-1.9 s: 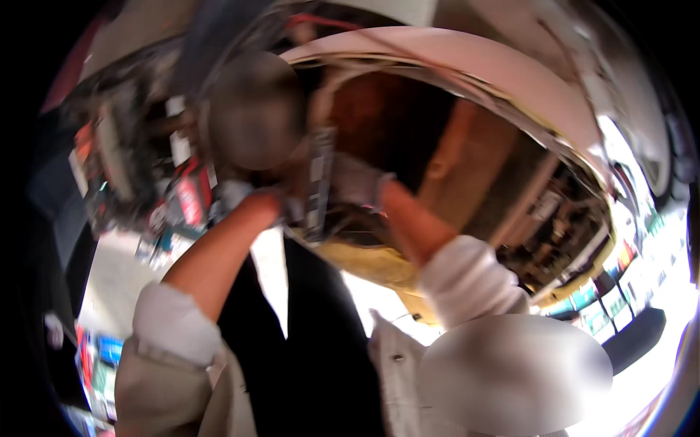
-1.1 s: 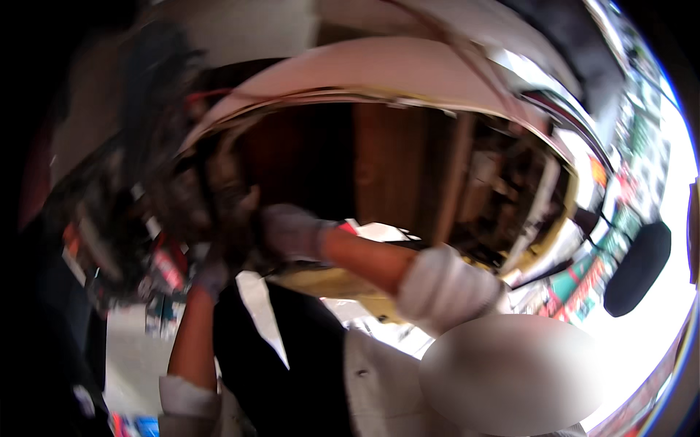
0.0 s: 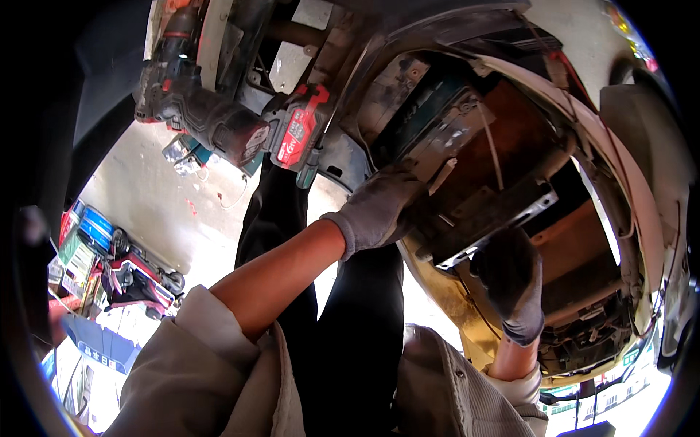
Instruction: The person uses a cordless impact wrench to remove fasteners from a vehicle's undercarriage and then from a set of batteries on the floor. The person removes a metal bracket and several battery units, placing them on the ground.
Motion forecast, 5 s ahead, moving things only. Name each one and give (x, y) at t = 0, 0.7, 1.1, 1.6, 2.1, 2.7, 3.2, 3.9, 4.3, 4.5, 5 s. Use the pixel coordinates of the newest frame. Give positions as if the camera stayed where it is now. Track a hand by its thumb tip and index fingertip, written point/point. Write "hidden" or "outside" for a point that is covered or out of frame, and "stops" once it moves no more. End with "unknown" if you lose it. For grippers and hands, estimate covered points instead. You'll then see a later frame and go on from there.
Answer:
green battery with carrying strap: (432, 129) (460, 132) (519, 242) (544, 364) (224, 356) (147, 146) (157, 125) (169, 121) stops
left hand: (412, 211)/(426, 193) (424, 202)/(426, 191) (334, 190)/(355, 186) (236, 222)/(243, 218) (232, 275)/(235, 278) (379, 334)/(381, 335) (434, 347)/(440, 347) (217, 273)/(224, 272) (201, 251)/(209, 249) (237, 270)/(245, 260) (359, 167)/(351, 154)
right hand: (531, 239)/(496, 230) (509, 316)/(509, 298) (533, 355)/(541, 342) outside outside (128, 183)/(132, 174) (145, 149)/(150, 140) (278, 252)/(298, 239) (476, 282)/(478, 270) (519, 218)/(519, 207) (479, 167)/(489, 151)

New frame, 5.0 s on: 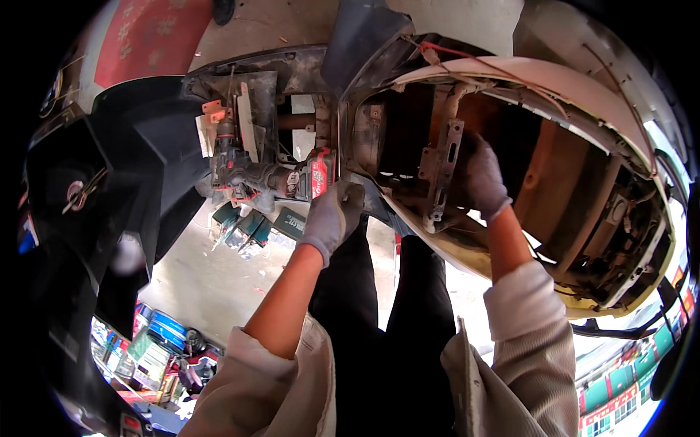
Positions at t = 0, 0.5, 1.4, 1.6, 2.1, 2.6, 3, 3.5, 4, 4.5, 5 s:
dusty grey battery: hidden hidden (371, 133) (378, 133) (390, 135) (387, 137) (391, 141) (398, 142) (390, 143) stops
dusty grey battery: hidden hidden (349, 122) (354, 124) (362, 126) (360, 125) (359, 133) (370, 126) (362, 131) stops
green-handled screwdriver: (338, 164) (338, 164) (338, 164) (338, 164) (338, 164) (338, 164) (338, 164) (338, 164) (338, 164) (384, 233) (380, 219)
left hand: (359, 191)/(353, 187) (310, 101)/(317, 101) (315, 117)/(327, 123) (315, 116)/(328, 125) (311, 110)/(326, 116) (318, 109)/(331, 118) (316, 110)/(329, 122) (323, 115)/(319, 123) (341, 232)/(334, 230) (386, 263)/(395, 267) (389, 263)/(398, 246)
right hand: (450, 154)/(452, 139) (372, 125)/(365, 110) (382, 147)/(381, 131) (389, 140)/(390, 127) (386, 106)/(389, 97) (401, 124)/(406, 109) (376, 115)/(377, 100) (400, 110)/(400, 99) (506, 133)/(499, 127) (388, 258)/(397, 243) (375, 250)/(382, 237)

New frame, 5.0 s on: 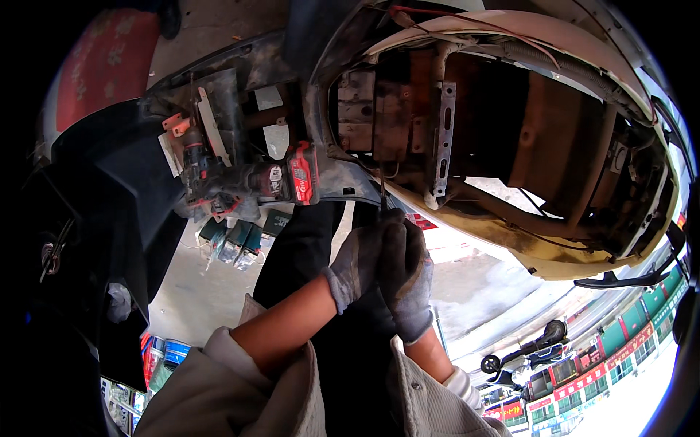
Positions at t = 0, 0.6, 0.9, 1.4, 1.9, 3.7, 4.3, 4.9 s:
green-handled screwdriver: (383, 202) (378, 193) (375, 183) (424, 205) (340, 157) (321, 135) stops
black and red cordless drill: (198, 169) (198, 169) (198, 169) (198, 169) (198, 169) (413, 245) (401, 243) (408, 244)
left hand: (400, 248)/(408, 229) (406, 221)/(401, 207) (370, 208)/(394, 206) (437, 240)/(447, 236) (242, 204)/(250, 190) (389, 147)/(400, 131) (385, 146)/(398, 133) (402, 139)/(403, 136)
right hand: (387, 238)/(392, 222) (402, 218)/(398, 212) (375, 221)/(387, 203) (442, 242)/(456, 217) (340, 178)/(343, 172) (397, 269)/(413, 252) (429, 259)/(437, 253) (428, 260)/(438, 241)

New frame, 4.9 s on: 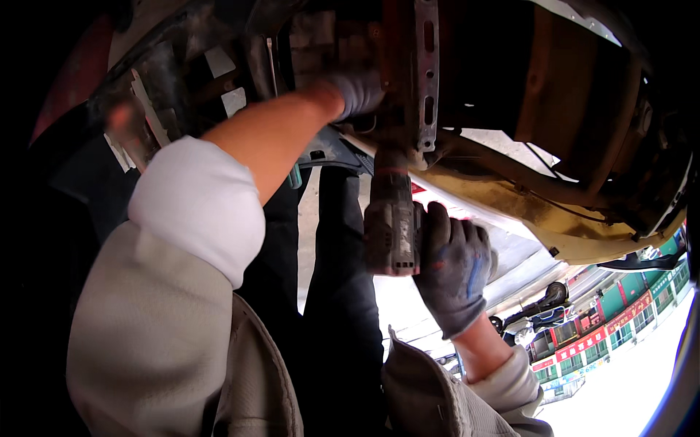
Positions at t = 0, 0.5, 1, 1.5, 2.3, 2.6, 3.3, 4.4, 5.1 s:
green-handled screwdriver: (291, 164) (291, 164) (291, 164) (291, 164) (375, 183) (389, 184) (362, 167) (400, 212) (306, 80)
black and red cordless drill: (392, 216) (404, 222) (247, 197) (147, 180) (137, 166) stops
orange metal bracket with bolts: (150, 111) (150, 111) (150, 111) (159, 121) (167, 117) stops
left hand: (378, 88)/(380, 85) (356, 92)/(365, 80) (181, 139)/(190, 125) (138, 146)/(140, 142) (352, 99)/(362, 89) (360, 99)/(376, 86) (352, 104)/(377, 93) (365, 90)/(362, 82) (288, 25)/(316, 31)
right hand: (417, 236)/(429, 211) (381, 266)/(403, 230) (289, 210)/(281, 168) (307, 161)/(321, 144) (370, 226)/(376, 193) (388, 218)/(396, 195) (340, 222)/(355, 205) (389, 252)/(412, 219) (327, 124)/(333, 99)

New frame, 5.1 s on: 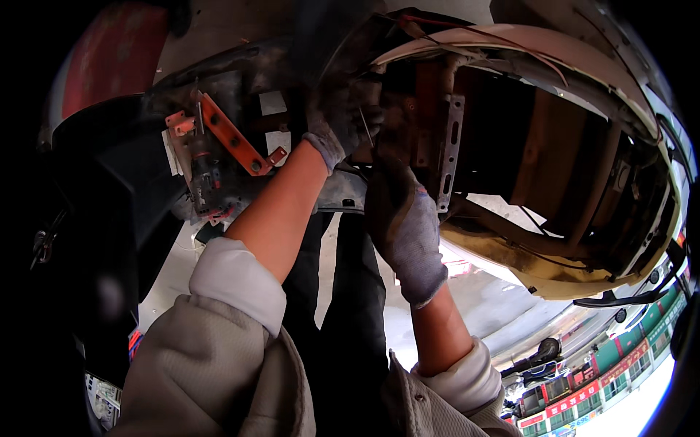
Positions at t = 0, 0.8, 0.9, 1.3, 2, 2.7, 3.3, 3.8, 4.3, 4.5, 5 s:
green-handled screwdriver: (372, 147) (359, 137) (367, 138) (388, 142) (380, 148) (385, 151) (382, 149) (382, 148) (404, 174) (400, 195) (340, 195)
left hand: (345, 85)/(366, 95) (368, 104)/(378, 108) (374, 112)/(385, 119) (371, 89)/(377, 118) (368, 103)/(371, 106) (374, 104)/(379, 111) (376, 100)/(377, 102) (370, 106)/(372, 109) (360, 109)/(360, 94) (351, 124)/(357, 95) (324, 104)/(332, 97)
right hand: (379, 181)/(384, 163) (387, 175)/(386, 162) (399, 192)/(399, 172) (400, 193)/(397, 169) (396, 177)/(388, 168) (397, 206)/(390, 172) (394, 196)/(388, 165) (400, 200)/(391, 170) (411, 217)/(406, 189) (392, 240)/(403, 213) (345, 225)/(352, 208)

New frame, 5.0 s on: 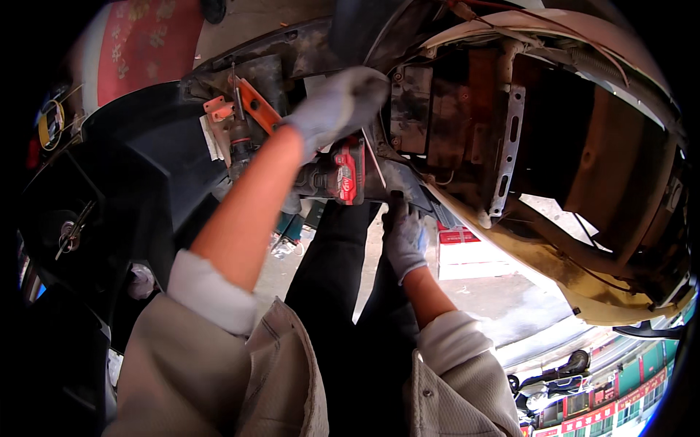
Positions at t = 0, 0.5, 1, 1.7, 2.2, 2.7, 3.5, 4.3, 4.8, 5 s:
green-handled screwdriver: (385, 186) (372, 174) stops
black and red cordless drill: (241, 151) (246, 176) (439, 279) (466, 263) (481, 254) (473, 264) (473, 241) (460, 247) stops
left hand: (364, 90)/(374, 82) (243, 145)/(233, 129) (432, 198)/(438, 210) (476, 209)/(479, 221) (490, 229)/(479, 203) (483, 244)/(479, 219) (429, 161)/(444, 141) (437, 151)/(455, 145) (437, 147)/(456, 142) (439, 144)/(453, 140)
right hand: (389, 217)/(397, 200) (303, 199)/(297, 161) (424, 293)/(446, 260) (448, 275)/(467, 257) (452, 267)/(471, 249) (439, 271)/(470, 241) (466, 267)/(482, 257) (457, 270)/(476, 259) stops

